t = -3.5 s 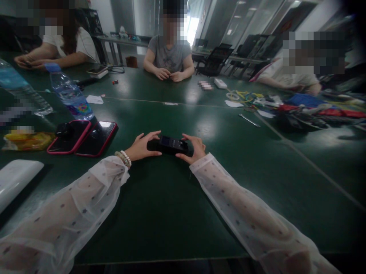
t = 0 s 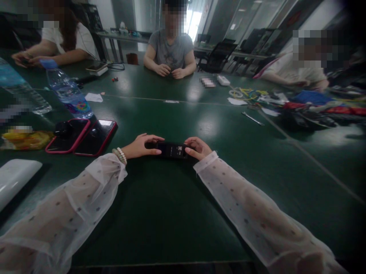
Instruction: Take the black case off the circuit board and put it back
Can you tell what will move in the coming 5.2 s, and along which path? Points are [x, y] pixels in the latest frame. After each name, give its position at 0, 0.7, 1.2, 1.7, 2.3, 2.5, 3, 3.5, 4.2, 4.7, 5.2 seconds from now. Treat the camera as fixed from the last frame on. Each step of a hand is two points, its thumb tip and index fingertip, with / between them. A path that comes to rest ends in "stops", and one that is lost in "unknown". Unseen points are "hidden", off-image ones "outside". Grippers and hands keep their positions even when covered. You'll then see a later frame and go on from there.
black plastic case: [171, 151] [171, 150] [172, 146] [172, 144] [172, 144] [173, 143] [178, 138] [205, 125] [206, 130] [197, 128] [175, 141]
right hand: [185, 149]/[186, 143] [184, 146]/[182, 142] [185, 143]/[181, 142] [177, 154]/[182, 136] [180, 153]/[181, 137] [180, 152]/[182, 137] [184, 147]/[190, 133] [207, 134]/[217, 124] [207, 137]/[217, 126] [200, 137]/[208, 126] [182, 152]/[185, 136]

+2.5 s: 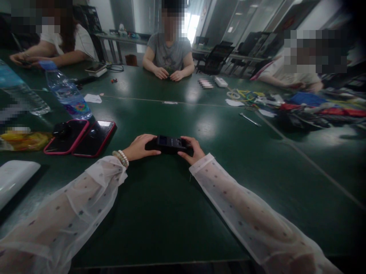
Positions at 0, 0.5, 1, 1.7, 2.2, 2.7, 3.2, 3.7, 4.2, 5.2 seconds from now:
black plastic case: [172, 144] [177, 139] [203, 126] [205, 131] [195, 129] [174, 142] [171, 146] stops
right hand: [179, 153]/[180, 138] [183, 147]/[188, 134] [205, 135]/[215, 125] [205, 138]/[215, 127] [199, 137]/[206, 127] [180, 152]/[184, 137] [178, 156]/[179, 141] [177, 156]/[179, 141] [178, 157]/[180, 143] [180, 156]/[183, 141]

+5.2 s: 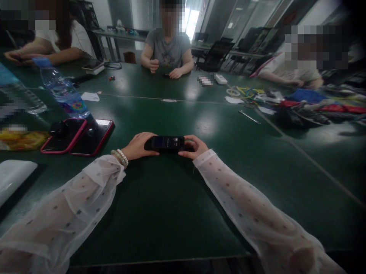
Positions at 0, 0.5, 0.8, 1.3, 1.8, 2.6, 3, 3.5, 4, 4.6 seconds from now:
black plastic case: [168, 143] [169, 144] [169, 146] [169, 147] [170, 143] [200, 125] [204, 129] [190, 125] [169, 143] [169, 150]
left hand: [159, 154]/[159, 138] [159, 155]/[160, 139] [159, 156]/[158, 142] [158, 155]/[158, 141] [158, 153]/[157, 140] [159, 151]/[158, 139] [159, 151]/[158, 139] [159, 151]/[158, 139] [160, 153]/[158, 134] [159, 147]/[160, 141]
right hand: [179, 154]/[182, 139] [179, 156]/[183, 140] [180, 157]/[182, 141] [178, 158]/[181, 141] [177, 154]/[180, 141] [201, 131]/[208, 129] [202, 135]/[216, 123] [193, 136]/[200, 122] [177, 153]/[177, 136] [178, 152]/[176, 141]

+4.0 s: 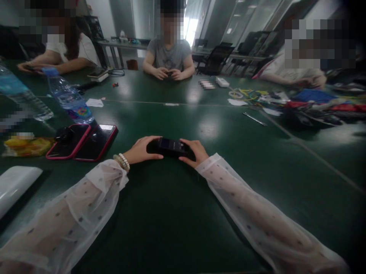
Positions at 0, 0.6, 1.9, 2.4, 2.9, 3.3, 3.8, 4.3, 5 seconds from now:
black plastic case: [173, 147] [173, 154] [174, 154] [175, 154] [174, 154] [174, 154] [174, 153] [173, 151] [174, 149]
left hand: [163, 157]/[161, 138] [163, 151]/[164, 145] [163, 152]/[164, 145] [163, 152]/[164, 145] [163, 150]/[164, 144] [162, 150]/[164, 144] [162, 149]/[164, 144] [162, 150]/[165, 140] [163, 157]/[161, 140]
right hand: [181, 157]/[180, 140] [183, 157]/[180, 145] [187, 149]/[182, 147] [188, 147]/[182, 147] [183, 165]/[181, 147] [183, 164]/[181, 147] [182, 163]/[180, 146] [179, 160]/[180, 145] [180, 159]/[182, 145]

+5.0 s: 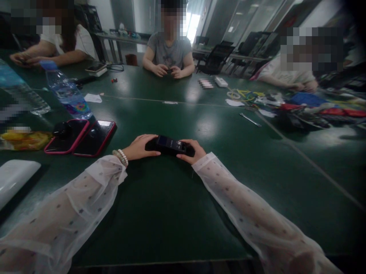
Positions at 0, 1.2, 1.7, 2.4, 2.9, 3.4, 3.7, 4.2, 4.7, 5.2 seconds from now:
black plastic case: [172, 146] [196, 133] [196, 132] [196, 132] [196, 132] [195, 132] [190, 130] [173, 143] [171, 146] [171, 152]
right hand: [177, 156]/[179, 142] [195, 140]/[203, 131] [195, 141]/[203, 130] [196, 141]/[204, 130] [195, 142]/[203, 130] [196, 141]/[203, 131] [192, 140]/[199, 128] [179, 153]/[182, 136] [177, 157]/[178, 139] [177, 160]/[177, 146]

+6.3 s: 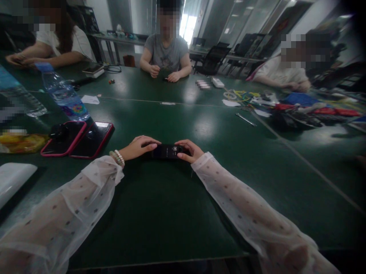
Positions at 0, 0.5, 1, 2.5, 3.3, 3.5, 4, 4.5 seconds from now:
black plastic case: [169, 151] [168, 152] [168, 151] [168, 146] [196, 128] [196, 131] stops
left hand: [157, 145]/[160, 144] [158, 145]/[160, 144] [157, 155]/[161, 141] stops
right hand: [177, 156]/[176, 145] [177, 156]/[177, 145] [176, 156]/[176, 144] [175, 156]/[175, 139] [197, 137]/[206, 127] [197, 139]/[204, 130] stops

